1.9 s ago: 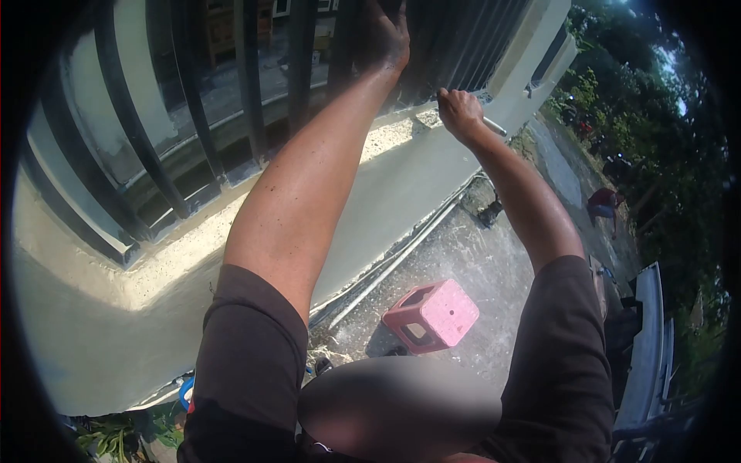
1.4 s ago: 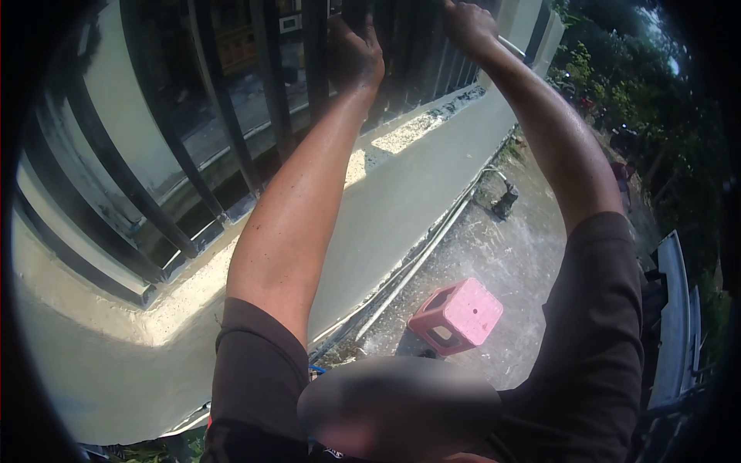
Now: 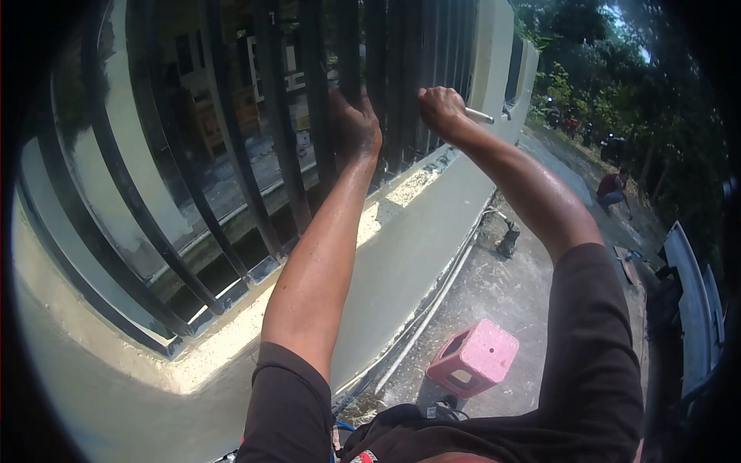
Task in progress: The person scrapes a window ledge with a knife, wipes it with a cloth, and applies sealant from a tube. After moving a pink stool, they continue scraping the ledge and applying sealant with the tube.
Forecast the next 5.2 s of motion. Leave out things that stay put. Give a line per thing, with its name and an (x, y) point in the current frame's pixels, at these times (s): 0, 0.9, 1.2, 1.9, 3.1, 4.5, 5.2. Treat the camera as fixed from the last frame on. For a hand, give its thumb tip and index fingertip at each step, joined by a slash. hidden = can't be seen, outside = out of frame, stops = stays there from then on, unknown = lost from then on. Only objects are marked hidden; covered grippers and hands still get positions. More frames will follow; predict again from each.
knife with a silver metal handle: (476, 115) (487, 113) (495, 90) (499, 80) (502, 76) (501, 74) (493, 83)
right hand: (427, 101)/(429, 100) (436, 91)/(436, 89) (441, 71)/(440, 68) (445, 67)/(443, 62) (444, 66)/(442, 66) (443, 60)/(439, 58) (438, 74)/(437, 70)

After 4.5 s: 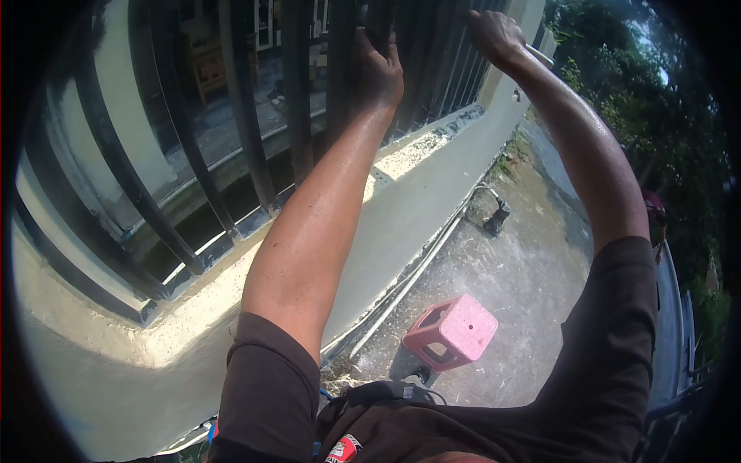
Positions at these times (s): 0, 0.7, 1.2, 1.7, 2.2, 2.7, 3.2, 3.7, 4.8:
knife with a silver metal handle: (536, 53) (526, 60) (525, 66) (521, 63) (528, 62) (518, 82) (510, 84) (517, 85) (508, 98)
right hand: (478, 26)/(474, 23) (469, 39)/(469, 34) (466, 45)/(468, 42) (465, 41)/(465, 36) (468, 40)/(470, 39) (462, 59)/(464, 61) (458, 64)/(460, 63) (461, 65)/(462, 65) (457, 76)/(458, 79)

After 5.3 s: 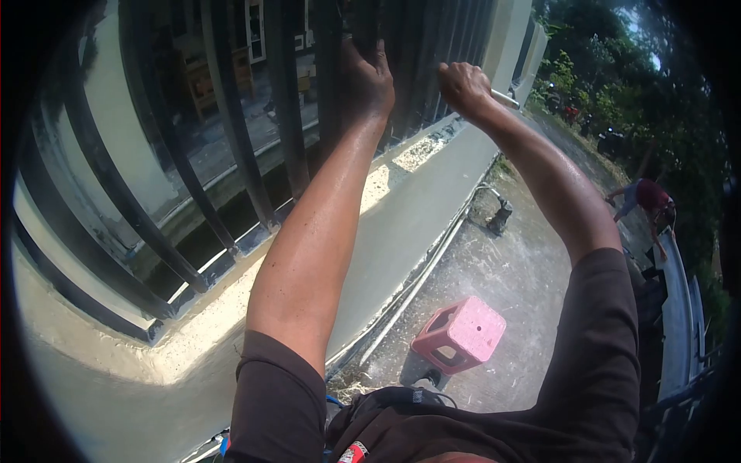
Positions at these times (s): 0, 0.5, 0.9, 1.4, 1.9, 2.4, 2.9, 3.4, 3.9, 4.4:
knife with a silver metal handle: (501, 97) (499, 101) (494, 105) (515, 84) (516, 86) (522, 79) (513, 97) (518, 86) (509, 104) (530, 80)
left hand: (383, 41)/(356, 42) (382, 40)/(356, 42) (385, 41)/(357, 42) (385, 42)/(356, 42) (383, 42)/(353, 43) (376, 41)/(337, 36) stops
right hand: (446, 79)/(448, 83) (445, 85)/(446, 86) (442, 82)/(444, 85) (457, 58)/(457, 59) (458, 66)/(460, 67) (462, 57)/(460, 53) (456, 78)/(454, 77) (449, 66)/(451, 65) (450, 91)/(450, 89) (464, 56)/(464, 55)

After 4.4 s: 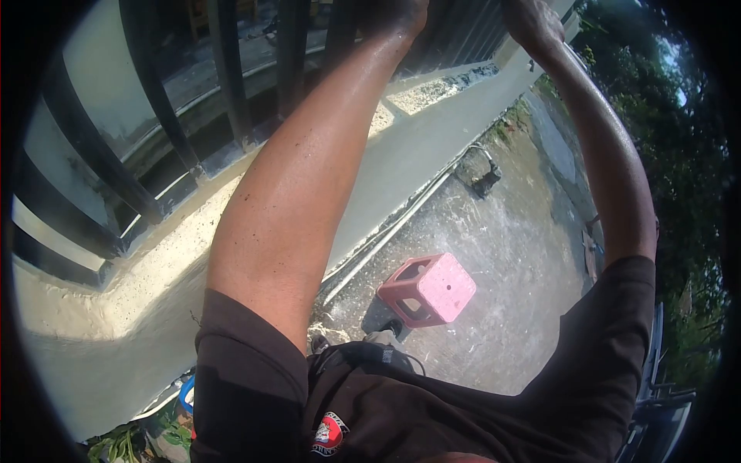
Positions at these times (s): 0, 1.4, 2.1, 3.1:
knife with a silver metal handle: (574, 56) (588, 40) (560, 78) (546, 82)
right hand: (510, 8)/(509, 7) outside (498, 33)/(498, 34) (492, 31)/(491, 30)

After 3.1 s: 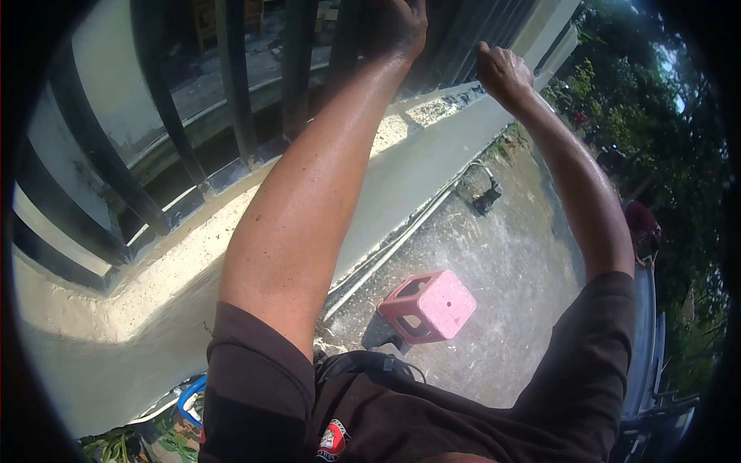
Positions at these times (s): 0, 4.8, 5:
knife with a silver metal handle: (542, 100) (495, 60) (487, 73)
right hand: (490, 51)/(488, 50) (481, 58)/(481, 56) (474, 66)/(474, 68)

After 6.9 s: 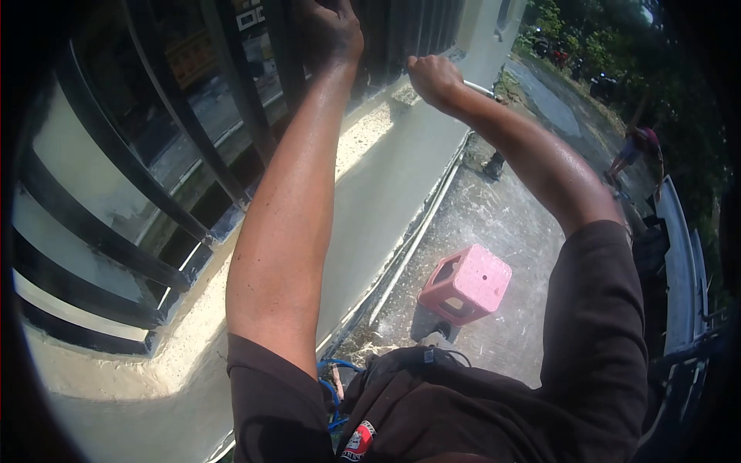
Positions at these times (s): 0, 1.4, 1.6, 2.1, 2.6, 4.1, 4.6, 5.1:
knife with a silver metal handle: (476, 88) (463, 76) (466, 83) (480, 103) (471, 91) (475, 106) (475, 85) (465, 104)
right hand: (417, 63)/(420, 64) (405, 61)/(410, 65) (410, 69)/(411, 69) (422, 72)/(426, 77) (415, 70)/(421, 76) (420, 76)/(424, 80) (415, 68)/(419, 75) (407, 77)/(413, 83)

